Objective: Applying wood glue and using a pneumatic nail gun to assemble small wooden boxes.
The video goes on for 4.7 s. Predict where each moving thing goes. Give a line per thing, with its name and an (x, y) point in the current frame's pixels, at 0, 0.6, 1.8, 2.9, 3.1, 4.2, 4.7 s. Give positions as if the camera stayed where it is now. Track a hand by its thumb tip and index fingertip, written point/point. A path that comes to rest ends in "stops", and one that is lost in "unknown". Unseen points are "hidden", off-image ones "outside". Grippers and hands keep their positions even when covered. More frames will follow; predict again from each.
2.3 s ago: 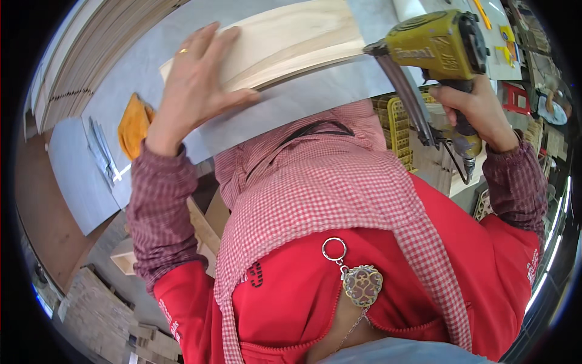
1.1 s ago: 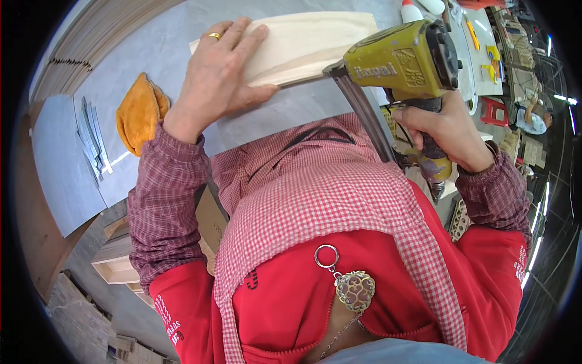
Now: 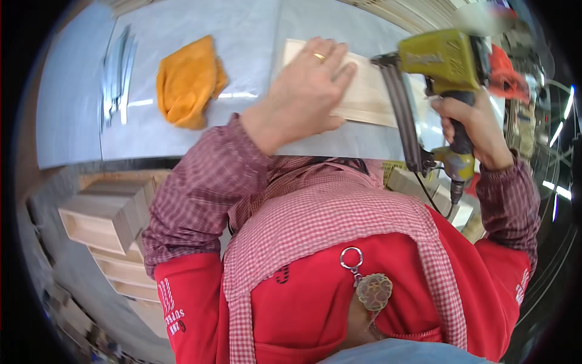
yellow pneumatic nail gun: (440, 80) (399, 36) (400, 62) (390, 78) (391, 71) (446, 116) (460, 129)
wooden box with bottom panel: (350, 84) (351, 82) (344, 84) (323, 75) (324, 65) (324, 65) (303, 72)
left hand: (336, 101)/(346, 65) (350, 119)/(357, 102) (351, 126)/(355, 116) (334, 138)/(333, 134) (322, 133)/(321, 127) (361, 71)/(368, 72) (318, 84)/(342, 56)
right hand: (439, 102)/(439, 112) (397, 64)/(400, 58) (400, 107)/(386, 62) (397, 129)/(381, 91) (399, 120)/(391, 88) (444, 146)/(442, 132) (456, 131)/(452, 128)

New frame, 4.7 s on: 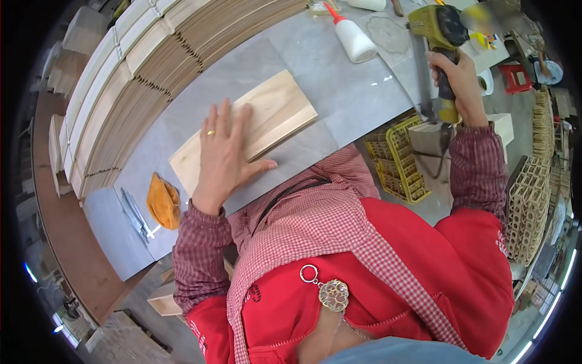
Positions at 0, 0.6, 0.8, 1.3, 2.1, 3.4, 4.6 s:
yellow pneumatic nail gun: (438, 50) (436, 54) (426, 44) (444, 47) stops
wooden box with bottom panel: (246, 132) (170, 155) (174, 163) (170, 228) (202, 319) (205, 328) hidden
left hand: (252, 139)/(242, 106) (121, 180)/(141, 145) (130, 190)/(142, 160) (153, 277)/(147, 254) (203, 329)/(203, 327) (198, 325)/(193, 323) (125, 92)/(115, 88)
right hand: (431, 57)/(429, 57) (429, 64)/(440, 52) (425, 50)/(434, 36) (208, 244)/(183, 215) (249, 175)/(244, 164) (299, 190)/(293, 180) outside

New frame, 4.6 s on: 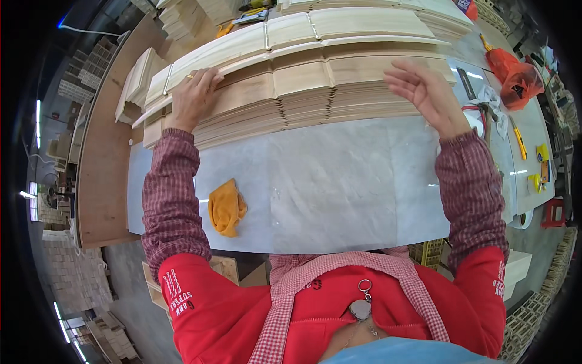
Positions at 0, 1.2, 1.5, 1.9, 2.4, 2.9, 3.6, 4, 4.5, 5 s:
grooved wooden strip folding into a frame: (291, 41) (327, 154) (328, 157) (324, 155) (318, 159) (290, 152) (300, 163) (301, 162) (304, 161) (306, 162)
left hand: (223, 79)/(217, 71) (195, 178)/(200, 175) (196, 179)/(199, 177) (199, 177)/(201, 176) (201, 180)/(203, 178) (232, 175)/(228, 171) (256, 185)/(248, 153) (263, 186)/(254, 151) stops
right hand: (407, 64)/(394, 65) (432, 148)/(427, 147) (423, 143)/(421, 143) (399, 138)/(408, 136) (388, 142)/(394, 133) (330, 143)/(306, 117) (333, 173)/(310, 143) stops

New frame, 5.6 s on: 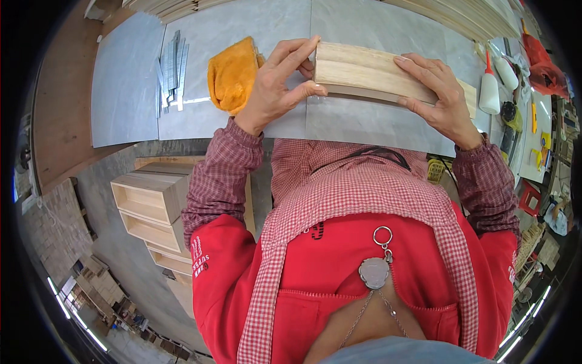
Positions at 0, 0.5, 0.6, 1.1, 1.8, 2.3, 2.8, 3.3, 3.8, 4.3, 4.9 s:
yellow pneumatic nail gun: (510, 123) (510, 123) (510, 123) (514, 120) (543, 126) (427, 38) (417, 37) (434, 61) (430, 75) (433, 75) (541, 141)
grooved wooden strip folding into a frame: (389, 78) (390, 77) (392, 77) (403, 80) (398, 75) (390, 76) (389, 77) (388, 77) (377, 72) (378, 70) (400, 84)
left hand: (326, 88)/(325, 43) (331, 85)/(321, 65) (326, 76)/(316, 69) (319, 68)/(315, 74) (320, 71)/(317, 75) (326, 73)/(324, 77) unknown
right hand: (404, 99)/(398, 63) (403, 96)/(397, 61) (404, 96)/(397, 61) (505, 119)/(514, 106) (535, 151)/(535, 143) (447, 102)/(441, 78) (436, 103)/(429, 75) (441, 126)/(437, 93) (436, 150)/(448, 143) (439, 151)/(446, 136) (528, 159)/(530, 163)

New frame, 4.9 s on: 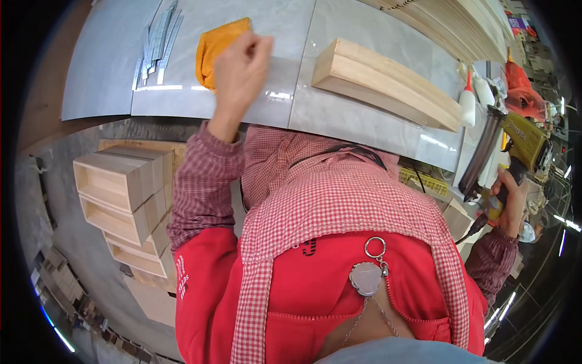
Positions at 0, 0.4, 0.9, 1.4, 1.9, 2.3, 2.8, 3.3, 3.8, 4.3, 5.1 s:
yellow pneumatic nail gun: (514, 155) (493, 137) (480, 122) (476, 125) (478, 131) stops
grooved wooden strip folding into a frame: (387, 86) (387, 86) (387, 86) (387, 86) (389, 85) (381, 82) (374, 85) (372, 88) (369, 86) stops
orange cloth: (216, 50) (237, 46) (260, 26) (197, 42) stops
white glue bottle with red nozzle: (467, 106) (467, 106) (467, 106) (467, 106) (467, 106) (467, 106) (467, 106) (467, 106) (467, 106) (462, 103) (453, 99)
left hand: (272, 45)/(267, 54) (232, 53)/(227, 55) (267, 25)/(267, 17) (264, 49)/(268, 45) (268, 54)/(289, 67) (273, 61)/(287, 68) (281, 64)/(286, 58) (276, 68)/(274, 69) (273, 64)/(272, 63) (264, 67)/(270, 66) (264, 73)/(266, 70)
right hand: (501, 168)/(502, 172) (482, 148)/(483, 151) (470, 141)/(482, 138) (467, 130)/(477, 130) (447, 130)/(440, 122) (437, 131)/(437, 121) (435, 129)/(434, 119) (434, 88)/(429, 85) (426, 92)/(422, 87) (455, 108)/(468, 108) (471, 105)/(460, 93)

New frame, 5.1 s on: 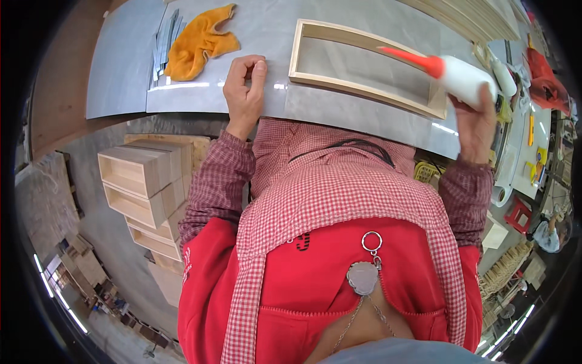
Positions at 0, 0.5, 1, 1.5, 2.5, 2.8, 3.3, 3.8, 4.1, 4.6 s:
white glue bottle with red nozzle: (462, 79) (393, 57) (390, 51) (391, 19) (465, 69) (474, 87) (474, 101) (464, 119) (457, 102) (382, 54)
left hand: (260, 66)/(262, 63) (265, 67)/(266, 65) (269, 69)/(269, 65) (269, 70)/(269, 67) (261, 72)/(263, 69) (250, 71)/(253, 67) (247, 70)/(249, 67) unknown
right hand: (482, 85)/(471, 73) (416, 51)/(414, 43) (410, 45)/(410, 33) (408, 11)/(412, 7) (476, 69)/(478, 62) (482, 85)/(484, 81) (480, 102)/(482, 97) (471, 123)/(474, 115) (467, 108)/(467, 97) (400, 53)/(401, 40)

